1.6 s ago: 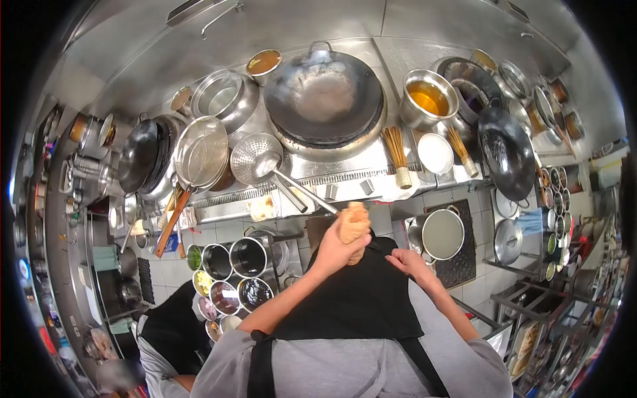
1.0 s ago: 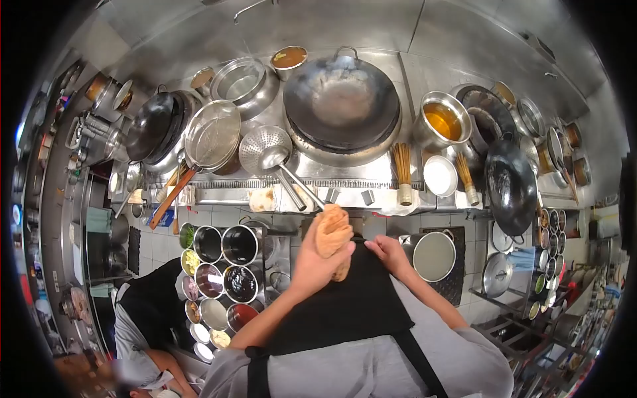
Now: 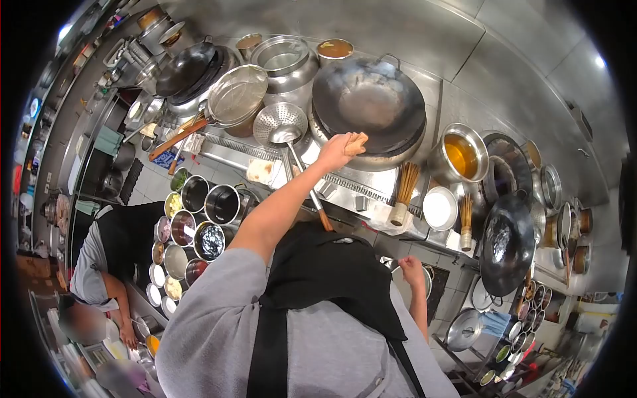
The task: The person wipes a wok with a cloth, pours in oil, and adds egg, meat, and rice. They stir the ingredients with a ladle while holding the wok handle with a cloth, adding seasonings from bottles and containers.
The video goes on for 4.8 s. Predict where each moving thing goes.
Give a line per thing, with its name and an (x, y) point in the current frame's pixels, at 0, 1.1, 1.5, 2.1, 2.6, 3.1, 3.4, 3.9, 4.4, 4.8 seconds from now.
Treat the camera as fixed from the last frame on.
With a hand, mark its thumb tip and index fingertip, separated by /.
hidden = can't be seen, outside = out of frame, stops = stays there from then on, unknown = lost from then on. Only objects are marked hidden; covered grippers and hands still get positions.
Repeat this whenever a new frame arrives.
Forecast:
folded orange cloth: (356, 144) (305, 209) (367, 241) (363, 245) (382, 230) (381, 240) (395, 246) (375, 243) (149, 243) (246, 232)
long-handled steel ladle: (300, 167) (405, 135) (483, 180) (479, 185) (476, 182) (436, 151) (392, 155) (395, 125) (380, 113) (370, 145)
left hand: (354, 155)/(351, 140) (312, 216)/(308, 201) (360, 247)/(369, 235) (356, 246)/(362, 245) (388, 239)/(394, 247) (380, 261)/(392, 237) (390, 262)/(401, 240) (375, 263)/(384, 238) (152, 267)/(188, 282) (102, 279)/(111, 284)
right hand: (400, 258)/(402, 263) (410, 229)/(410, 221) (448, 248)/(451, 243) (455, 248)/(456, 244) (475, 224)/(473, 218) (454, 209)/(449, 200) (413, 199)/(408, 195) (389, 161)/(391, 161) (376, 136)/(375, 138) (368, 170)/(367, 173)

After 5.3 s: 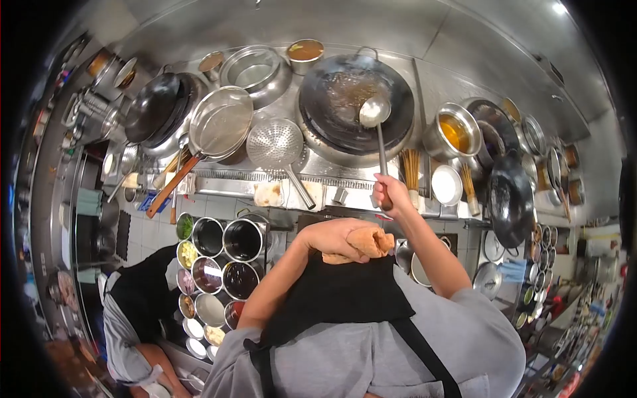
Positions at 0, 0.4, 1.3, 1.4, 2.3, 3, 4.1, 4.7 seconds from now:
folded orange cloth: (366, 243) (387, 242) (360, 150) (361, 151) (365, 154) (340, 175) (336, 195) (345, 193)
long-handled steel ladle: (380, 144) (387, 119) (384, 120) (377, 134) (474, 160) (387, 118) (475, 150) (368, 135)
left hand: (363, 264)/(384, 242) (383, 261)/(398, 241) (361, 159)/(356, 144) (359, 159)/(356, 148) (351, 161)/(358, 149) (345, 175)/(341, 165) (336, 191)/(349, 184) (345, 185)/(362, 174)
right hand: (377, 174)/(379, 178) (380, 150)/(382, 153) (390, 163)/(392, 167) (388, 169)/(382, 171) (472, 206)/(471, 200) (394, 167)/(395, 167) (466, 205)/(467, 201) (377, 178)/(374, 176)

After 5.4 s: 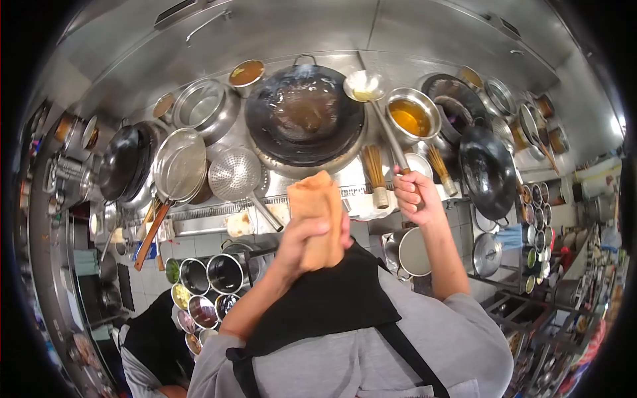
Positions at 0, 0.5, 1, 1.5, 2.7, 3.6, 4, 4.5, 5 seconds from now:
folded orange cloth: (317, 219) (303, 224) (291, 228) (284, 230) (297, 224) (280, 223) (282, 228) (291, 193) (302, 163)
long-handled steel ladle: (383, 121) (415, 124) (334, 127) (357, 134) (324, 140) (325, 140) (341, 114) (323, 148) (423, 134)
left hand: (326, 220)/(341, 211) outside (293, 226)/(316, 210) (284, 228)/(301, 210) (285, 213)/(297, 202) (288, 219)/(290, 207) (295, 229)/(292, 213) (296, 181)/(297, 180) (308, 155)/(308, 157)
right hand: (405, 176)/(399, 169) (429, 187)/(434, 176) (343, 171)/(345, 167) (401, 186)/(389, 182) (352, 185)/(357, 167) (353, 177)/(360, 162) (351, 154)/(354, 158) (367, 185)/(359, 182) (426, 190)/(426, 184)

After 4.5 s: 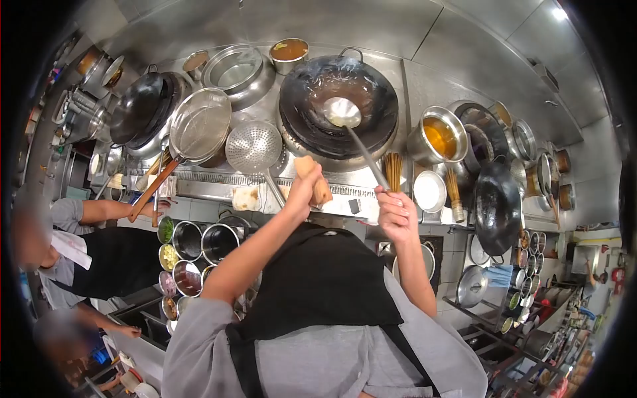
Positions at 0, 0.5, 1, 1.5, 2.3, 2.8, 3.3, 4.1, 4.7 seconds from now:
folded orange cloth: (313, 180) (327, 153) (315, 201) (298, 216) (301, 209) (298, 229) (287, 253) (284, 269) (266, 346)
long-handled steel ladle: (360, 145) (455, 158) (404, 114) (342, 151) (452, 162) (386, 120) (371, 157) (468, 158) (322, 271)
left hand: (322, 170)/(321, 169) (334, 147)/(333, 149) (315, 191)/(327, 194) (302, 209)/(310, 211) (307, 205)/(310, 206) (306, 227)/(306, 225) (292, 248)/(291, 246) (294, 271)/(279, 263) (270, 343)/(260, 343)
right hand: (394, 192)/(387, 188) (445, 211)/(445, 205) (418, 170)/(417, 170) (369, 183)/(363, 182) (449, 218)/(451, 217) (394, 167)/(395, 175) (397, 186)/(399, 188) (465, 220)/(463, 214) (359, 277)/(349, 279)

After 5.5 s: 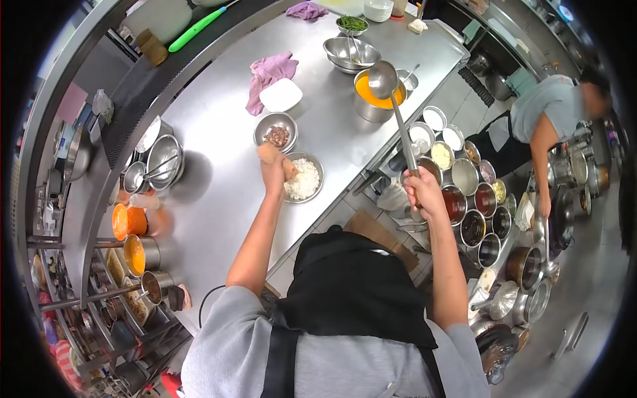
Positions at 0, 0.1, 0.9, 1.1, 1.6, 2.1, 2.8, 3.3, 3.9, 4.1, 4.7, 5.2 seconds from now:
folded orange cloth: (276, 159) (264, 152) (257, 140) (258, 141) (251, 140) (247, 135) (355, 102) (500, 232) (518, 321) (518, 334) (500, 359) (513, 329)
long-handled steel ladle: (399, 119) (394, 121) (397, 121) (400, 119) (400, 116) (394, 126) (414, 141) (496, 292) (477, 379) (471, 378) (474, 381) (469, 365)
small steel meat bowl: (276, 132) (276, 132) (276, 134) (277, 133) (271, 126) (266, 117) (375, 92) (511, 240) (515, 330) (513, 342) (506, 360) (515, 335)
left hand: (283, 155)/(280, 152) (267, 148)/(267, 148) (264, 135)/(259, 137) (266, 135)/(261, 137) (255, 133)/(255, 134) (255, 129)/(248, 124) (364, 100)/(356, 94) (504, 241)/(506, 224) (516, 329)/(522, 319) (513, 342)/(520, 335) (503, 353)/(504, 359) (511, 336)/(518, 324)
right hand: (408, 180)/(407, 175) (402, 174)/(403, 170) (409, 172)/(405, 166) (407, 177)/(405, 171) (418, 166)/(413, 160) (405, 167)/(403, 164) (454, 232)/(445, 218) (454, 373)/(459, 360) (459, 384)/(459, 383) (451, 378)/(451, 379) (454, 381)/(454, 385) (423, 350)/(420, 344)

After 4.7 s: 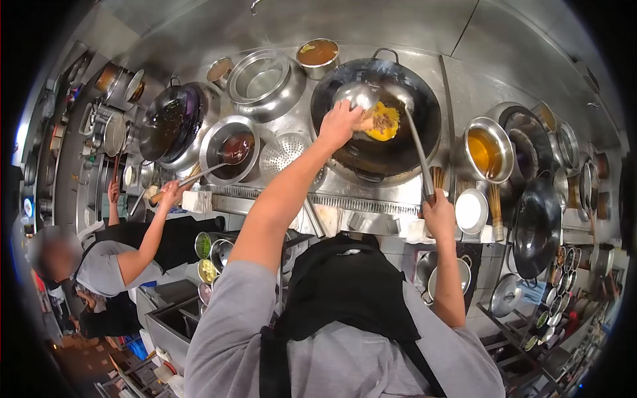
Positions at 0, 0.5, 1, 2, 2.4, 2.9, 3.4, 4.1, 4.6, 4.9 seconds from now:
folded orange cloth: (360, 121) (303, 193) (283, 340) (296, 380) (304, 353) (343, 314) (355, 240) (321, 247) (387, 182) (384, 184)
long-handled steel ladle: (414, 134) (395, 158) (395, 158) (395, 158) (395, 158) (395, 158) (395, 158) (393, 182) (406, 168) (419, 149)
small steel meat bowl: (356, 101) (309, 166) (274, 324) hidden hidden hidden hidden hidden hidden hidden
left hand: (350, 124)/(357, 115) (315, 195)/(293, 183) (294, 335)/(274, 340) (296, 380)/(289, 370) (298, 357)/(287, 339) (289, 311)/(314, 275) (348, 232)/(365, 222) (332, 250)/(327, 236) (376, 195)/(376, 179) (375, 194)/(377, 182)
right hand: (428, 204)/(433, 195) (402, 242)/(397, 243) (392, 241)/(394, 235) (303, 371)/(293, 360) (309, 356)/(306, 339) (374, 324)/(349, 296) (370, 240)/(367, 224) (425, 243)/(424, 239) (438, 226)/(440, 226) (415, 191)/(418, 196)

